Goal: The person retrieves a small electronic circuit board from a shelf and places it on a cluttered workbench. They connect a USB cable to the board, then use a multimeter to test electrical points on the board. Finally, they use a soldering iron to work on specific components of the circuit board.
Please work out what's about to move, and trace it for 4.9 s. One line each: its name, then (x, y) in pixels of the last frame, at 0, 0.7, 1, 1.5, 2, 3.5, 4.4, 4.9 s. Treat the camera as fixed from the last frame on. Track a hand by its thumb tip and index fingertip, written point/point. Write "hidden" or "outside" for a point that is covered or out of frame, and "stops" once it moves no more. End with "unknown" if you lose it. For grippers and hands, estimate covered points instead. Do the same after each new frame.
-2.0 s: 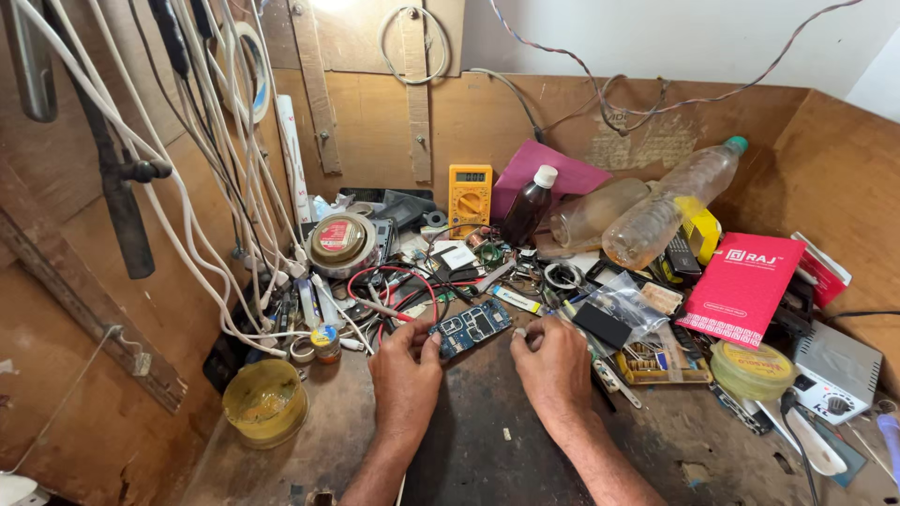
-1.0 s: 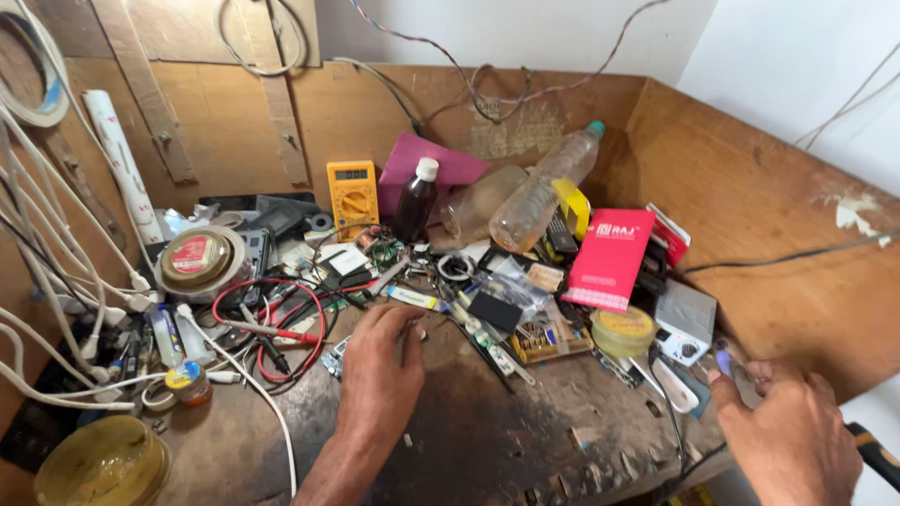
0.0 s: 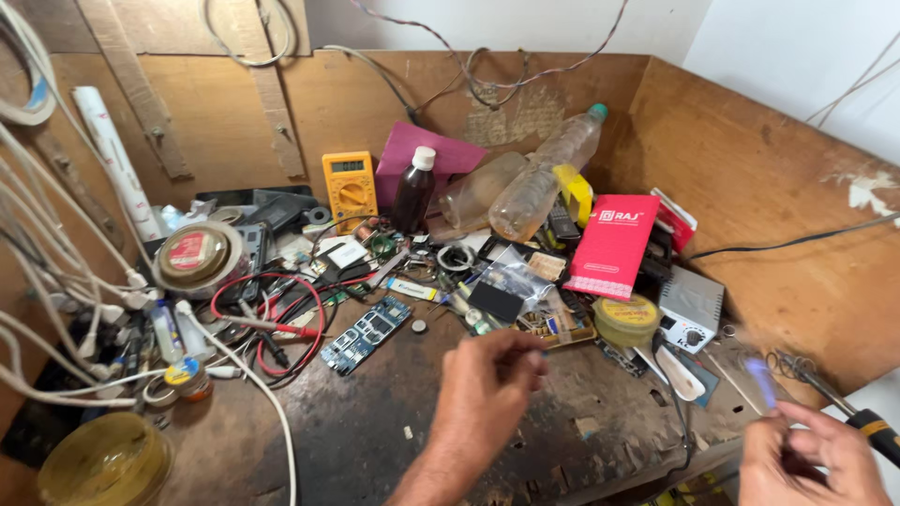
purple-handled soldering iron: (762, 382) (511, 337) (472, 326) (475, 314) (469, 314) (433, 315) (429, 316) (444, 304)
left hand: (528, 362)/(539, 352) (502, 339)/(510, 356) (422, 312)/(426, 328) (407, 311)/(401, 299) (394, 304)/(393, 284) (354, 281)/(358, 282) (348, 281)/(354, 281) (380, 293)/(378, 294)
right hand: (773, 390)/(781, 381) (519, 376)/(521, 325) (458, 317)/(461, 300) (462, 304)/(460, 290) (454, 309)/(453, 296) (419, 316)/(417, 309) (414, 318)/(413, 311) (432, 297)/(432, 287)

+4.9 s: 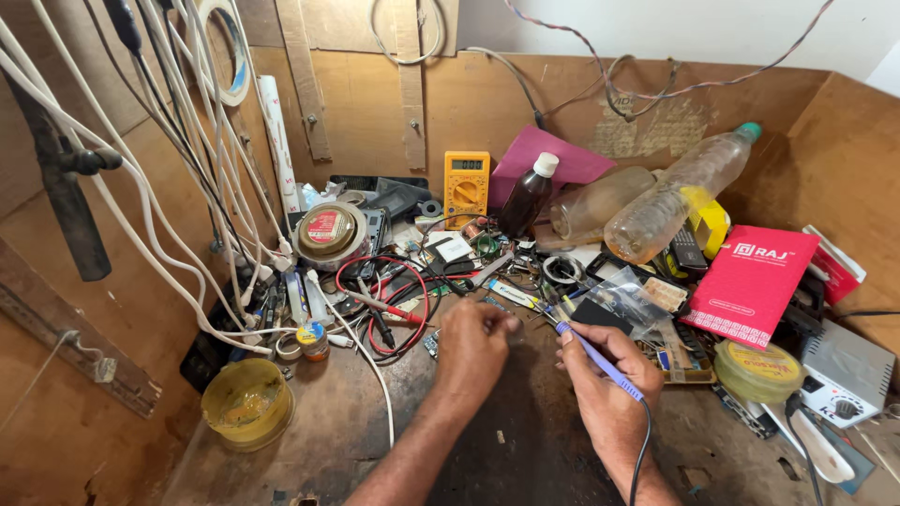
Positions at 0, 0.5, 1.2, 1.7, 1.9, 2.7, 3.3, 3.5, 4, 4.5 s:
blue circuit board: (433, 342) (481, 315) (473, 320) (472, 317) stops
purple-handled soldering iron: (593, 356) (583, 350) (571, 355) (570, 355) (571, 354) (569, 353) (570, 354) (564, 354) (562, 353) (568, 346)
left hand: (509, 320)/(505, 320) (473, 329)/(468, 298) (466, 344)/(440, 292) (463, 340)/(437, 295) stops
right hand: (568, 337)/(568, 326) (556, 338)/(556, 323) (541, 342)/(539, 337) (538, 344)/(535, 337) (538, 343)/(535, 337) (536, 342)/(534, 337) (535, 344)/(534, 336) (532, 344)/(529, 338) (529, 342)/(528, 337) (537, 334)/(537, 323)

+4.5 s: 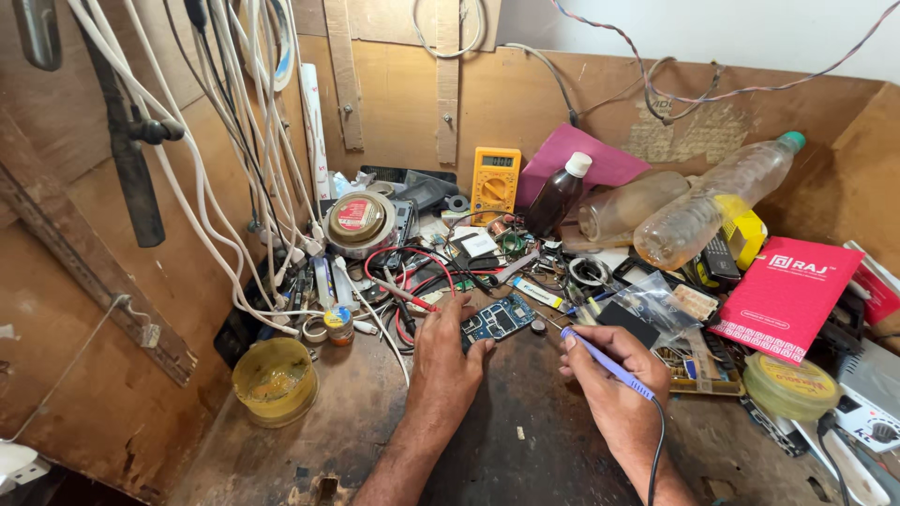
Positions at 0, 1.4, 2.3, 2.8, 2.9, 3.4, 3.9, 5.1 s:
right hand: (571, 343)/(571, 332) (562, 346)/(561, 339) (562, 347)/(560, 340) (558, 348)/(557, 342) (559, 349)/(558, 342) (559, 347)/(558, 341) (557, 349)/(556, 342) (568, 346)/(569, 338)

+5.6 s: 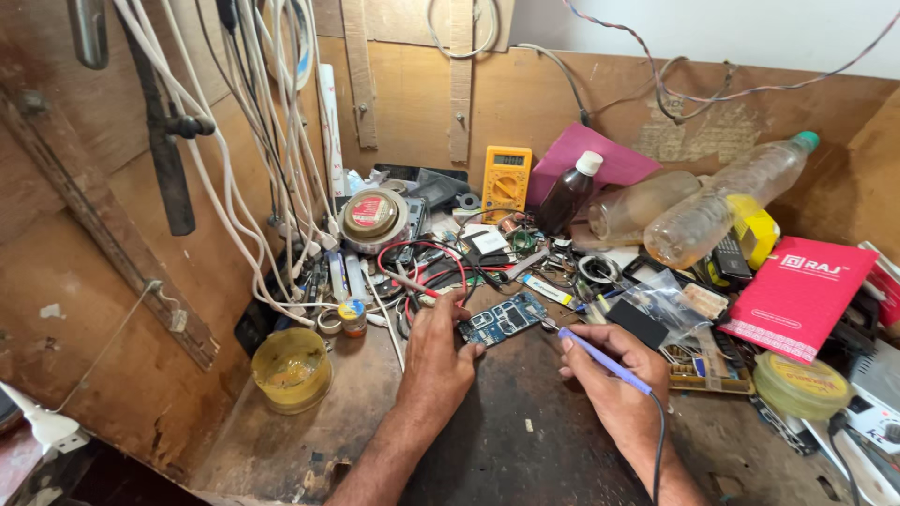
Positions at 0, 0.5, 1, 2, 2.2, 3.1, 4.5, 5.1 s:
blue circuit board: (505, 319) (506, 322) (506, 323) (486, 347) (499, 313) (509, 326) (501, 320) (501, 321)
purple-handled soldering iron: (600, 357) (587, 363) (627, 359) (621, 360) (619, 356) (607, 343) (579, 324) (579, 323)
left hand: (479, 349)/(461, 294) (479, 350)/(462, 294) (496, 347)/(467, 300) (510, 319)/(485, 292) (510, 324)/(482, 279) (513, 351)/(478, 292) (505, 345)/(466, 282) (503, 345)/(469, 285)
right hand: (570, 345)/(569, 332) (554, 349)/(548, 340) (600, 333)/(599, 325) (595, 335)/(594, 328) (590, 335)/(591, 325) (577, 325)/(571, 316) (544, 313)/(544, 311) (544, 313)/(544, 309)

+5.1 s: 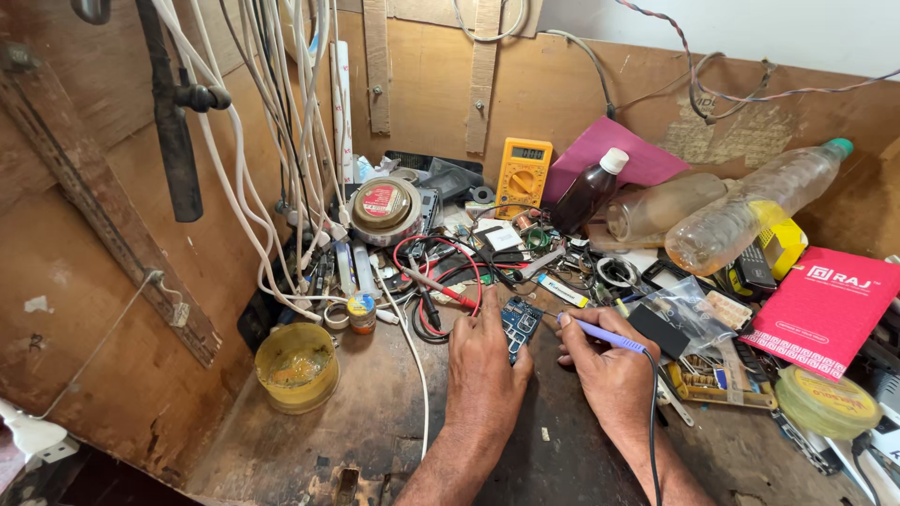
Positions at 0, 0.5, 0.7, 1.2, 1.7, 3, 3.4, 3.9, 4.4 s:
purple-handled soldering iron: (600, 333) (600, 332) (602, 332) (601, 333) (627, 329) (624, 351) (612, 344) (604, 342) (602, 344)
right hand: (564, 320)/(563, 315) (563, 319)/(562, 316) (566, 319)/(564, 316) (566, 319)/(565, 316) (592, 310)/(587, 309) (594, 334)/(592, 317) (573, 322)/(571, 320) (566, 324)/(566, 320) (564, 325)/(564, 321)

